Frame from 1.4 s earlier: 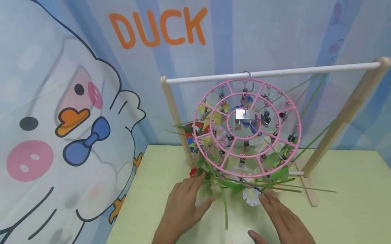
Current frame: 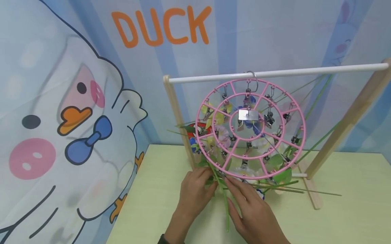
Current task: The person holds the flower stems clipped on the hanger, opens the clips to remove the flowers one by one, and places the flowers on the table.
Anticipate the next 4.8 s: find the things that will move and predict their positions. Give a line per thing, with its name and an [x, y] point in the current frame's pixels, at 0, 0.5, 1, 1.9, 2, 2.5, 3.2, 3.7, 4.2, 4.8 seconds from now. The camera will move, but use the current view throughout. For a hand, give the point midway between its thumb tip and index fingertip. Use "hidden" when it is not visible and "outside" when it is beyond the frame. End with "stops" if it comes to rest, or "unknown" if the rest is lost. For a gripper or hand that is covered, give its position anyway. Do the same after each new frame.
red rose with long leafy stem: [214, 182] [213, 181] [214, 181] [219, 188] [219, 188] [227, 192] [233, 199] [234, 199] [236, 201] [238, 204]
left hand: [215, 173] [214, 172] [212, 174] [218, 183] [218, 184] [220, 188] [225, 191] [228, 192] [231, 193] [234, 195]
right hand: [222, 184] [223, 181] [222, 178] [227, 181] [228, 181] [231, 183] [236, 185] [238, 183] [241, 185] [243, 187]

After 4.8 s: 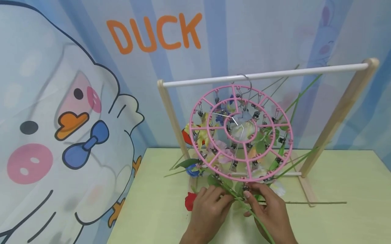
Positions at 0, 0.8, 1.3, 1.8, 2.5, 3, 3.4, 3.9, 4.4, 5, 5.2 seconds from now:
red rose with long leafy stem: [235, 201] [226, 206] [215, 208] [199, 208] [175, 202] [164, 192] [164, 184] [161, 179] [157, 174] [163, 171] [163, 169]
left hand: [231, 193] [221, 199] [211, 201] [198, 203] [179, 198] [169, 191] [163, 184] [156, 177] [152, 173] stops
right hand: [240, 185] [237, 183] [237, 182] [237, 181] [235, 181] [233, 181] [234, 181] [238, 181] [246, 181] [256, 180] [258, 179]

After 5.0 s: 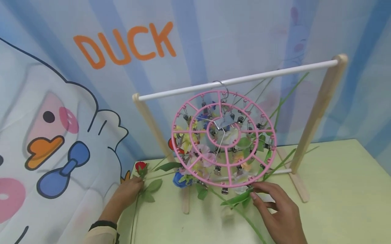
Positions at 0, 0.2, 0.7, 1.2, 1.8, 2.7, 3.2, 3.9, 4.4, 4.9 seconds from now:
white tulip with green stem: [239, 199] [239, 199] [239, 199] [239, 199] [239, 199] [239, 199] [239, 199] [239, 199] [239, 199] [227, 212]
left hand: [144, 185] [145, 184] [146, 182] [144, 181] [150, 181] [172, 187] [182, 191] [196, 199] [208, 204] [220, 205]
right hand: [247, 185] [248, 184] [245, 184] [241, 184] [238, 182] [238, 184] [238, 184] [235, 187] [233, 188] [230, 191]

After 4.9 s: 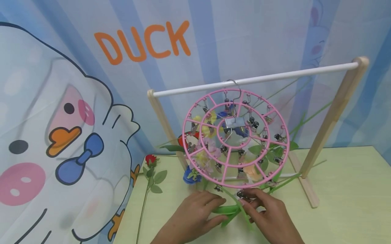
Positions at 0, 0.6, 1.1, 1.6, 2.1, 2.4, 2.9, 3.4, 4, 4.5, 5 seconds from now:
white tulip with green stem: [231, 211] [232, 211] [232, 207] [232, 204] [234, 211] [231, 213] [225, 215] [216, 213] [200, 211] [185, 205] [175, 197]
left hand: [224, 203] [228, 206] [226, 202] [223, 200] [224, 206] [221, 207] [218, 208] [212, 206] [199, 202] [185, 196] [176, 189]
right hand: [236, 190] [232, 190] [232, 190] [233, 189] [235, 190] [236, 189] [236, 186] [240, 186] [250, 187] [256, 187] [263, 188]

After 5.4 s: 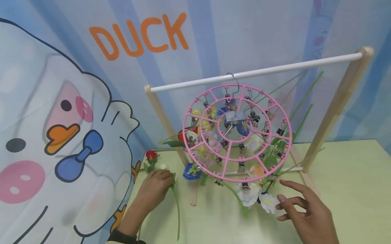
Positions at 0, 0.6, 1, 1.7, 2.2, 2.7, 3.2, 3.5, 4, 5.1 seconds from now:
left hand: [174, 179] [170, 172] [169, 173] [171, 174] [169, 176] [174, 175] [182, 176] [183, 177] [187, 179] [207, 188]
right hand: [272, 183] [280, 185] [284, 185] [287, 186] [285, 185] [279, 183] [276, 181] [275, 181] [273, 179] [268, 175]

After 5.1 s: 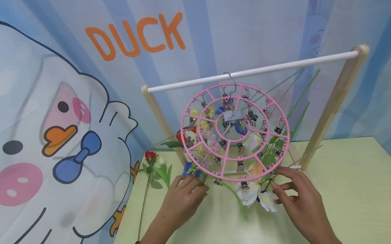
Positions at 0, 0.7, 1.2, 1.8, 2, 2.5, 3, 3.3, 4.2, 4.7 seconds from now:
left hand: [206, 187] [219, 191] [234, 200] [250, 198] [254, 197] [254, 193] [247, 189] [246, 189] [240, 190] [236, 191]
right hand: [267, 174] [265, 172] [264, 171] [263, 171] [262, 171] [259, 172] [255, 174] [252, 176] [244, 181] [241, 182]

